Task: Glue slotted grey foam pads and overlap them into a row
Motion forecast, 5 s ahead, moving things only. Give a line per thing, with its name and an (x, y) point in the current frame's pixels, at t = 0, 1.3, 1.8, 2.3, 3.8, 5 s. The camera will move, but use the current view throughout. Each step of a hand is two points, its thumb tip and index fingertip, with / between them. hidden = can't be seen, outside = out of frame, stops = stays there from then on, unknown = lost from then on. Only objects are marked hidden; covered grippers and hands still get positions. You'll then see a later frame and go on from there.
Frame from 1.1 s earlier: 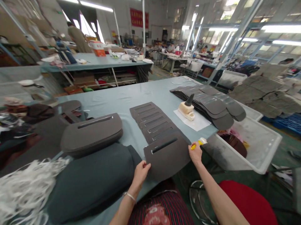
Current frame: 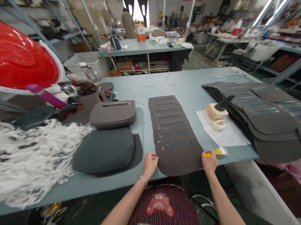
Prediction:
yellow-handled glue brush: (215, 153) (213, 151) (213, 151) (214, 151) (167, 145) (222, 135)
left hand: (157, 157)/(155, 156) (157, 156)/(155, 156) (157, 157)/(155, 156) (157, 157)/(155, 156) (150, 158)/(152, 156) (160, 154)/(158, 152)
right hand: (204, 152)/(207, 152) (204, 152)/(206, 152) (203, 152)/(206, 151) (204, 152)/(205, 151) (165, 143)/(166, 144) (224, 134)/(220, 134)

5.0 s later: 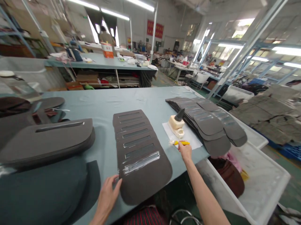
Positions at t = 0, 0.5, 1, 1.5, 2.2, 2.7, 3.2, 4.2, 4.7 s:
yellow-handled glue brush: (179, 143) (187, 132) (166, 146) (132, 167) (139, 154) (126, 155) (128, 152) (148, 144) (159, 146)
right hand: (180, 143)/(178, 142) (186, 131)/(186, 131) unknown

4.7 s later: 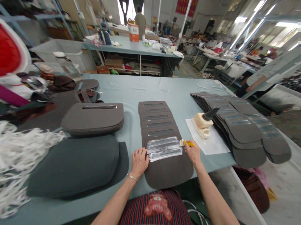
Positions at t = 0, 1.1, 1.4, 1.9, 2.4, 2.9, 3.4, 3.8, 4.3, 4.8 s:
yellow-handled glue brush: (187, 144) (189, 153) (188, 151) (154, 133) (153, 133) (199, 130) (216, 133) (217, 137) (156, 120) (171, 117)
left hand: (147, 156)/(149, 151) (150, 171)/(151, 166) (150, 170)/(151, 165) (149, 143)/(149, 139) (149, 143)/(149, 139) (148, 140)/(146, 138) (139, 145)/(135, 151) (137, 146)/(136, 144) (147, 132)/(147, 128) (145, 131)/(147, 127)
right hand: (187, 142)/(186, 142) (186, 153)/(185, 153) (186, 151)/(185, 151) (157, 132)/(156, 132) (160, 131)/(158, 131) (202, 129)/(200, 130) (217, 131)/(215, 132) (216, 135)/(216, 135) (157, 119)/(156, 120) (170, 117)/(169, 118)

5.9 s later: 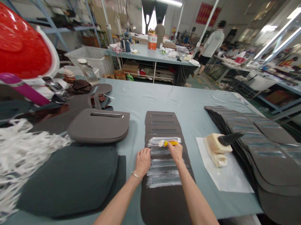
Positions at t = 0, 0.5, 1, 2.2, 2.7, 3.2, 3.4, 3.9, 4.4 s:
yellow-handled glue brush: (168, 144) (168, 148) (159, 153) (189, 154) (155, 160) (183, 158) (191, 159) (168, 161) (166, 170)
left hand: (150, 155)/(152, 151) (148, 157)/(150, 153) (150, 164)/(151, 158) (150, 165)/(151, 159) (147, 172)/(151, 165) (146, 172)/(152, 166) (147, 171)/(151, 165) (144, 176)/(150, 169) (145, 183)/(149, 178)
right hand: (171, 143)/(169, 142) (168, 147)/(167, 147) (165, 152)/(163, 152) (186, 153)/(186, 151) (159, 160)/(158, 159) (187, 159)/(185, 157) (191, 159)/(190, 158) (170, 161)/(169, 159) (169, 172)/(167, 170)

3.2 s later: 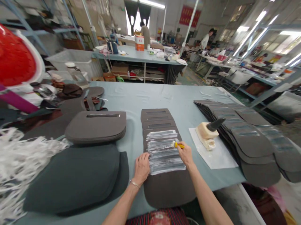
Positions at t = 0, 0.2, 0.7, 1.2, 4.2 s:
yellow-handled glue brush: (178, 145) (185, 144) (165, 148) (164, 155) (222, 151)
left hand: (148, 161)/(151, 155) (148, 160)/(151, 154) (146, 164)/(150, 158) (147, 170)/(151, 165) (143, 169)/(140, 165)
right hand: (181, 144)/(180, 144) (185, 144)/(184, 144) (167, 148)/(166, 147) (167, 157)/(165, 156) (220, 149)/(218, 149)

